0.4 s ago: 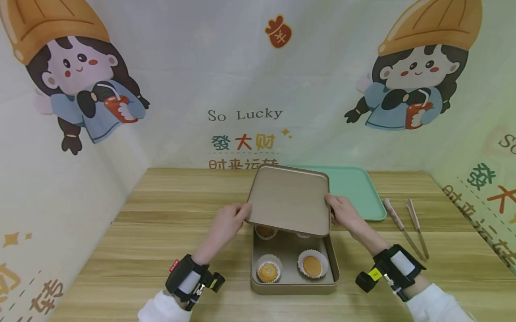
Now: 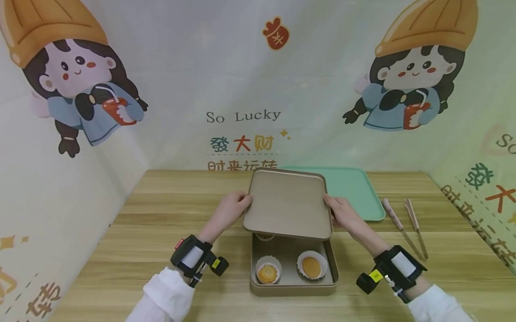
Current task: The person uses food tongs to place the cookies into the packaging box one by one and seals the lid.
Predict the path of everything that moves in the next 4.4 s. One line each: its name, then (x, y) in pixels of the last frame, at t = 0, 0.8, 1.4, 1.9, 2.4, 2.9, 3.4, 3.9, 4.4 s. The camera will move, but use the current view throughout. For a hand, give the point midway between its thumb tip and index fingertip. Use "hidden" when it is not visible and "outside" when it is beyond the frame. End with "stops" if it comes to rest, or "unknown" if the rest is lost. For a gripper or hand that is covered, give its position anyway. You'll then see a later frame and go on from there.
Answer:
square bronze tin lid: (289, 204) (291, 196) (289, 216) (291, 238) (292, 244) stops
left hand: (243, 199) (244, 187) (250, 200) (250, 221) (251, 226) stops
right hand: (316, 201) (315, 190) (309, 200) (308, 220) (309, 225) stops

